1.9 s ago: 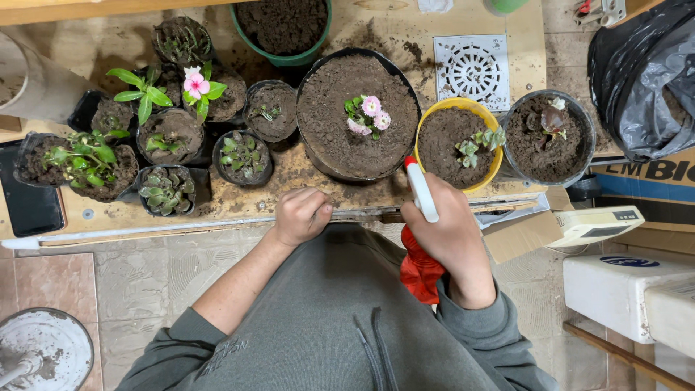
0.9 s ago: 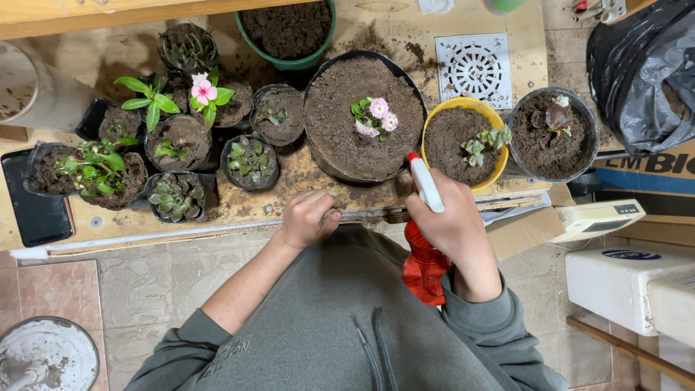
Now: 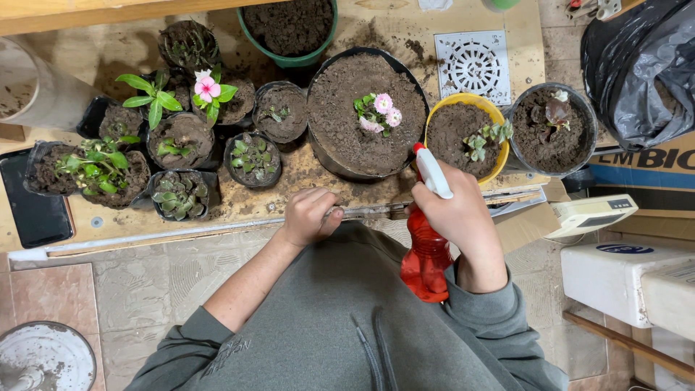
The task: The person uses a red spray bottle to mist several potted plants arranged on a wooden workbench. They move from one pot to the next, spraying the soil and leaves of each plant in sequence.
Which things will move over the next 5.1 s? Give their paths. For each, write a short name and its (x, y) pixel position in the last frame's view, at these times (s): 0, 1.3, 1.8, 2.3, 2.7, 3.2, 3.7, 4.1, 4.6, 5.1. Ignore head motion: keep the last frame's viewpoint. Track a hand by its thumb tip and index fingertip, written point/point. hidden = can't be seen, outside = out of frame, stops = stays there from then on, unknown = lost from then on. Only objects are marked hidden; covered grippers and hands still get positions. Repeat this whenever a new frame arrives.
red spray bottle with white trigger head: (427, 255) (412, 269) (416, 266) (417, 263) (417, 263) (421, 265) (415, 271) (419, 267) (427, 262) (428, 260)
right hand: (420, 187)/(428, 195) (380, 211)/(390, 210) (389, 208)/(393, 204) (390, 206)/(393, 202) (394, 207)/(396, 202) (398, 210)/(397, 198) (383, 219)/(380, 206) (391, 209)/(392, 202) (416, 202)/(417, 202) (417, 197)/(423, 199)

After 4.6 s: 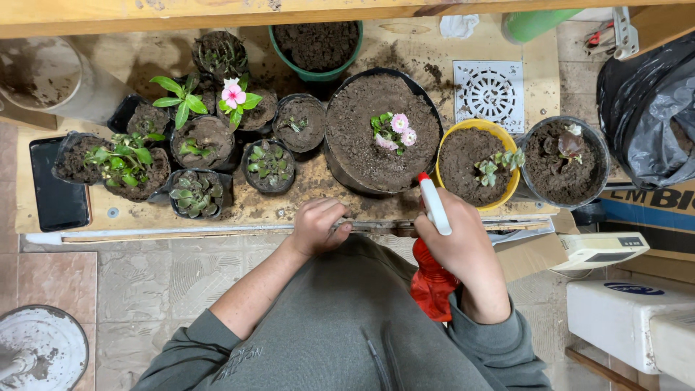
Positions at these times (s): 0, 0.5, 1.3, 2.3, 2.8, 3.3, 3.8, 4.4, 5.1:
red spray bottle with white trigger head: (431, 280) (432, 279) (433, 275) (434, 275) (433, 271) (419, 279) (411, 283) stops
right hand: (425, 220)/(426, 220) (427, 214)/(432, 217) (431, 213)/(433, 212) (430, 212)/(434, 217) (430, 207)/(435, 214) (401, 214)/(401, 209) (395, 214)/(398, 205) (392, 212)/(394, 204) (393, 208)/(398, 204)

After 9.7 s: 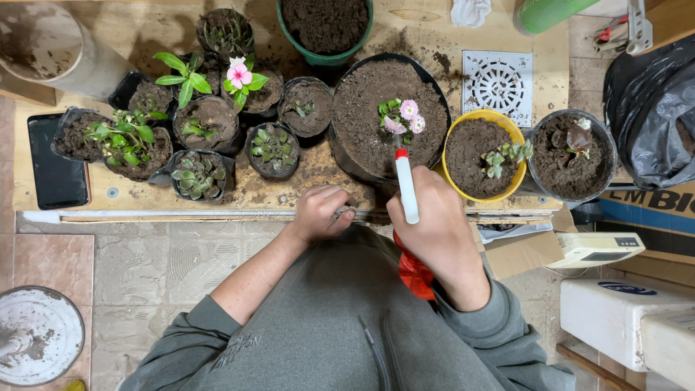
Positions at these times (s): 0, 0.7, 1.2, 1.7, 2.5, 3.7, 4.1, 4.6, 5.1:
red spray bottle with white trigger head: (414, 272) (417, 270) (417, 268) (417, 271) (418, 271) (427, 265) stops
right hand: (401, 197)/(404, 194) (408, 194)/(408, 190) (403, 193)/(407, 189) (399, 193)/(405, 188) (401, 194)/(406, 193) (424, 187)/(425, 186) stops

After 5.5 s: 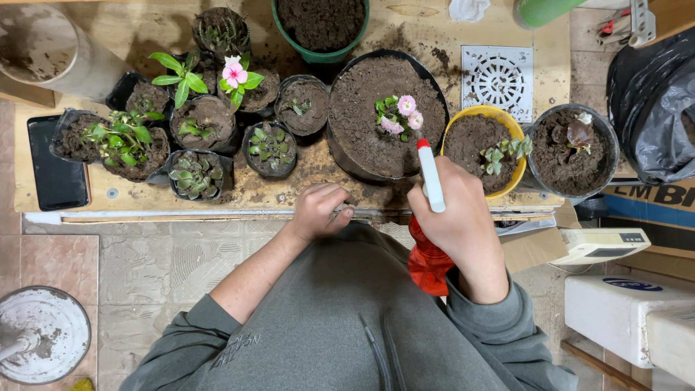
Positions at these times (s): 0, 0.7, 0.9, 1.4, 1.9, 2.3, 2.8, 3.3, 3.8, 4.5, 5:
right hand: (422, 185)/(426, 187) (421, 183)/(424, 184) (422, 180)/(422, 181) (418, 176)/(419, 175) (417, 171)/(420, 172) (401, 184)/(405, 183) (398, 189)/(403, 185) (406, 189)/(410, 186) stops

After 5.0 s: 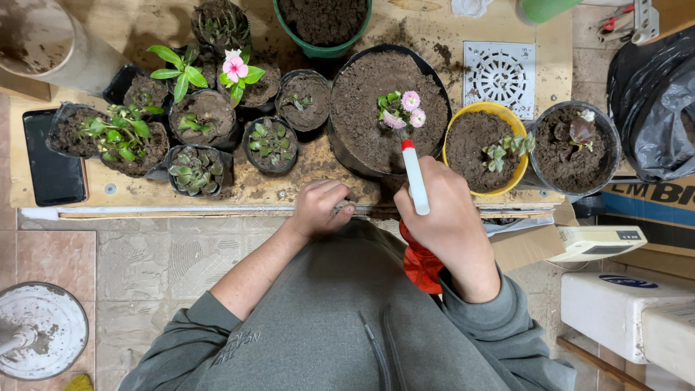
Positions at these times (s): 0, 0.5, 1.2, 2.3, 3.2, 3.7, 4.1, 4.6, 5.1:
right hand: (410, 187)/(410, 184) (411, 184)/(414, 185) (404, 189)/(410, 190) (399, 194)/(406, 188) (409, 192)/(410, 185) (402, 211)/(406, 198) (414, 192)/(417, 189) (418, 197)/(421, 195) (422, 187)/(425, 188)

